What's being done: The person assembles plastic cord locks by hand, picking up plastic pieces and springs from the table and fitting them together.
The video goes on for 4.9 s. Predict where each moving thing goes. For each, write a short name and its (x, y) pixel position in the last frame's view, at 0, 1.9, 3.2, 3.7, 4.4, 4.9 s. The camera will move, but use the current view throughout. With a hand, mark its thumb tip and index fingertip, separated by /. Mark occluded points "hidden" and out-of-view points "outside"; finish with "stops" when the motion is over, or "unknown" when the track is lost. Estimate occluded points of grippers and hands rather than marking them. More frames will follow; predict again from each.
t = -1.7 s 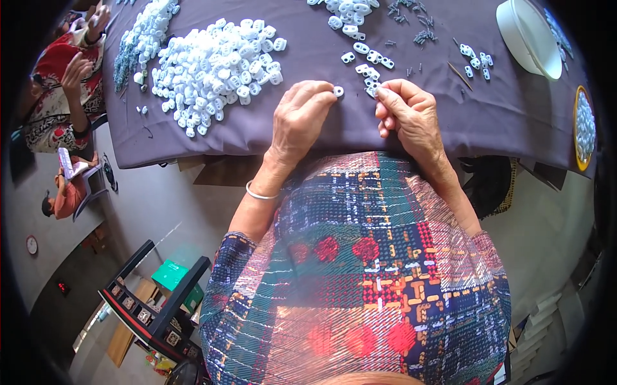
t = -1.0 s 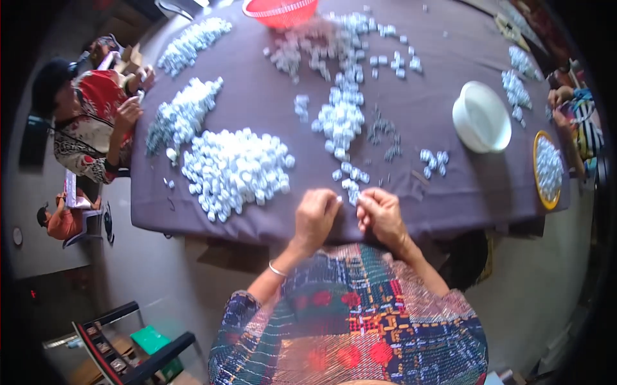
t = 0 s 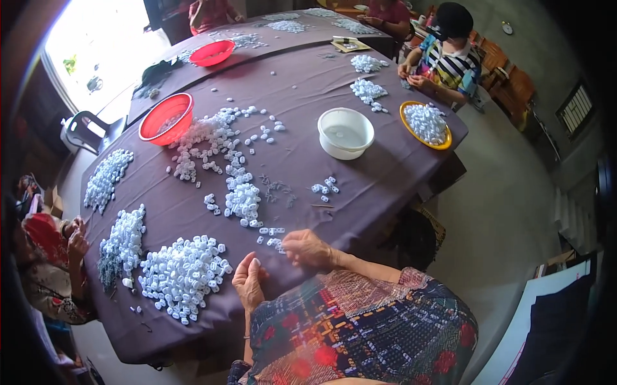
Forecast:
left hand: (254, 262)/(251, 256) (250, 255)/(254, 250) (257, 258)/(259, 257) (259, 261)/(260, 259) (261, 261)/(262, 258) (264, 262)/(265, 260)

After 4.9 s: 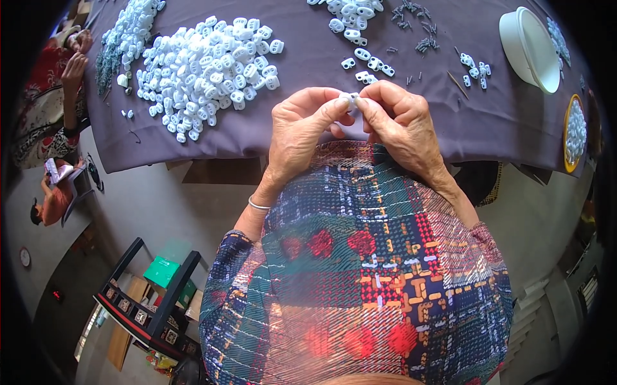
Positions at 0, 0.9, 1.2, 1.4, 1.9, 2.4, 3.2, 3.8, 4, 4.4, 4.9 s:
white cord lock housing: (345, 99) (347, 107) (349, 107) (346, 106) (353, 108) (355, 113) (340, 103) hidden hidden hidden hidden
white cord lock plunger: (355, 98) (354, 107) (355, 106) (352, 105) (354, 110) (356, 115) hidden hidden hidden hidden hidden
left hand: (342, 102)/(344, 97) (346, 111)/(349, 106) (345, 108)/(347, 105) (345, 111)/(347, 107) (338, 107)/(346, 107) (341, 110)/(348, 114) (331, 102)/(332, 103) (297, 69)/(295, 59) (365, 107)/(369, 93) (350, 102)/(353, 95) (348, 101)/(349, 96)
right hand: (359, 101)/(358, 104) (359, 111)/(358, 115) (359, 108)/(360, 112) (357, 109)/(358, 113) (348, 122)/(360, 108) (351, 124)/(364, 119) (347, 125)/(354, 108) (429, 86)/(431, 76) (410, 83)/(411, 73) (403, 87)/(408, 86) (383, 66)/(384, 57)

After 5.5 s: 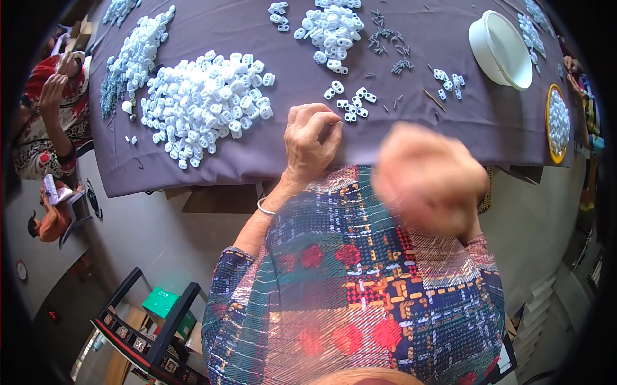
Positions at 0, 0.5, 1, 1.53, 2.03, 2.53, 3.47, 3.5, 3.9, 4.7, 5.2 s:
white cord lock plunger: hidden hidden (348, 119) (348, 119) (348, 119) (348, 119) (333, 120) (332, 121) (340, 121) (359, 121) (361, 125)
small metal spring: hidden hidden hidden hidden hidden hidden (322, 112) (322, 112) (322, 112) (334, 119) (342, 125)
left hand: (336, 125)/(333, 120) (335, 124)/(334, 120) (334, 124)/(333, 120) (335, 123)/(333, 120) (311, 119)/(307, 112) (318, 117)/(313, 111) (307, 124)/(300, 116) (308, 123)/(302, 116) (315, 118)/(310, 113) (321, 113)/(316, 108) (337, 129)/(334, 118)
right hand: (393, 202)/(394, 190) (444, 367)/(430, 365) (391, 116)/(393, 111) (368, 76)/(372, 71) (383, 123)/(380, 118) (367, 129)/(367, 125) (342, 124)/(339, 112) (341, 123)/(339, 112) (345, 115)/(342, 108) (359, 119)/(355, 111) (362, 126)/(358, 124)

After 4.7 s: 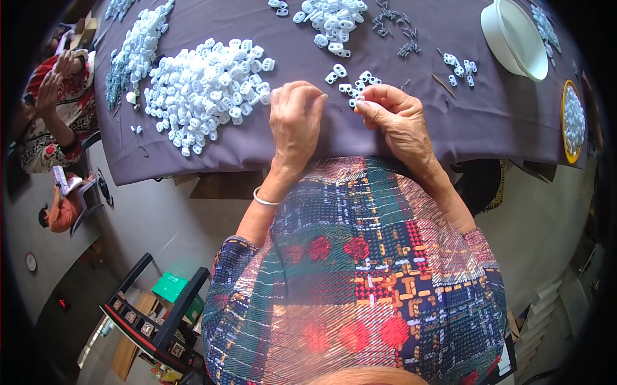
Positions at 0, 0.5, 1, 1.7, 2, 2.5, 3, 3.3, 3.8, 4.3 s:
white cord lock plunger: (358, 106) (358, 110) (349, 119) (348, 131) (347, 125) (345, 121) (344, 118) stops
small metal spring: (335, 105) (342, 110) (344, 119) (341, 129) (343, 126) hidden hidden hidden (340, 118) hidden
left hand: (322, 98)/(317, 94) (337, 115)/(334, 103) (341, 126)/(335, 108) (341, 135)/(336, 118) (338, 127)/(333, 112) (339, 126)/(342, 125) (339, 124)/(340, 122) (339, 124)/(341, 120) (332, 116)/(338, 115) (337, 121)/(340, 118)
right hand: (361, 104)/(357, 96) (363, 111)/(359, 109) (355, 120)/(353, 118) (352, 131)/(351, 133) (354, 124)/(352, 130) (352, 122)/(349, 126) (350, 122)/(349, 124) (350, 121)/(348, 124) (350, 115)/(348, 119) (348, 117)/(345, 120)

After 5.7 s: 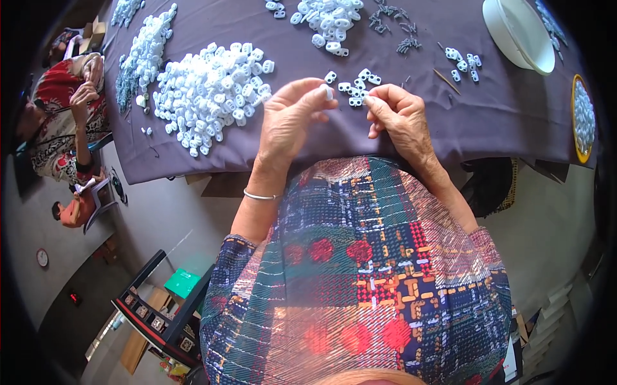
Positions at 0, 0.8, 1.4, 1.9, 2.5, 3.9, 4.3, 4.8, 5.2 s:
white cord lock plunger: (366, 97) (358, 112) (355, 115) (353, 117) (352, 118) (353, 119) (352, 123) hidden hidden
white cord lock housing: (328, 92) (343, 115) (347, 119) (347, 120) (346, 119) (350, 117) (349, 121) (320, 105) (294, 93)
left hand: (321, 88)/(322, 81) (330, 116)/(339, 109) (337, 119)/(344, 112) (340, 122)/(343, 114) (343, 121)/(346, 116) (336, 116)/(338, 113) (338, 118)/(342, 118) (336, 118)/(340, 118) (290, 93)/(288, 90)
right hand: (366, 97)/(364, 100) (361, 112)/(361, 112) (359, 117)/(359, 116) (358, 117)/(357, 118) (356, 119)/(355, 120) (348, 130)/(357, 119) (351, 129)/(355, 123) (347, 133)/(353, 129) (380, 104)/(384, 87)

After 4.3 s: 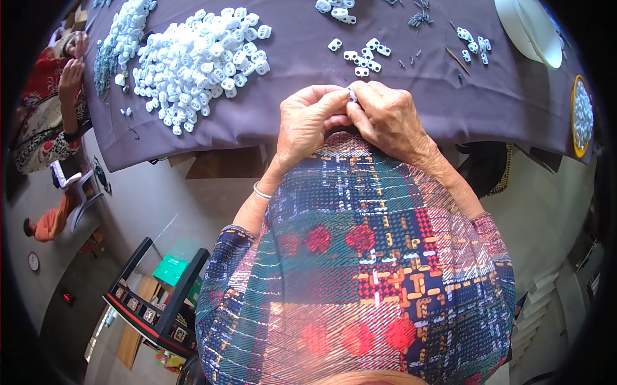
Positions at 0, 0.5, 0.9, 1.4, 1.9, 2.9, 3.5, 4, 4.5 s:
white cord lock housing: (351, 94) (320, 76) (292, 62) hidden hidden hidden hidden hidden hidden
bunch of small metal springs: (420, 17) (420, 17) (420, 17) (420, 17) outside (397, 34) stops
left hand: (339, 90)/(343, 91) (337, 91)/(341, 91) (288, 62)/(285, 58) (218, 30)/(211, 22) (357, 41)/(357, 31) (315, 13)/(309, 2) (351, 21)/(347, 10) (344, 13)/(346, 5) (363, 26)/(358, 12)
right hand: (352, 104)/(357, 97) (349, 107)/(355, 104) (385, 79)/(391, 60) (371, 48)/(365, 37) outside outside (405, 53)/(401, 38) (375, 39)/(370, 25) (395, 32)/(392, 22)

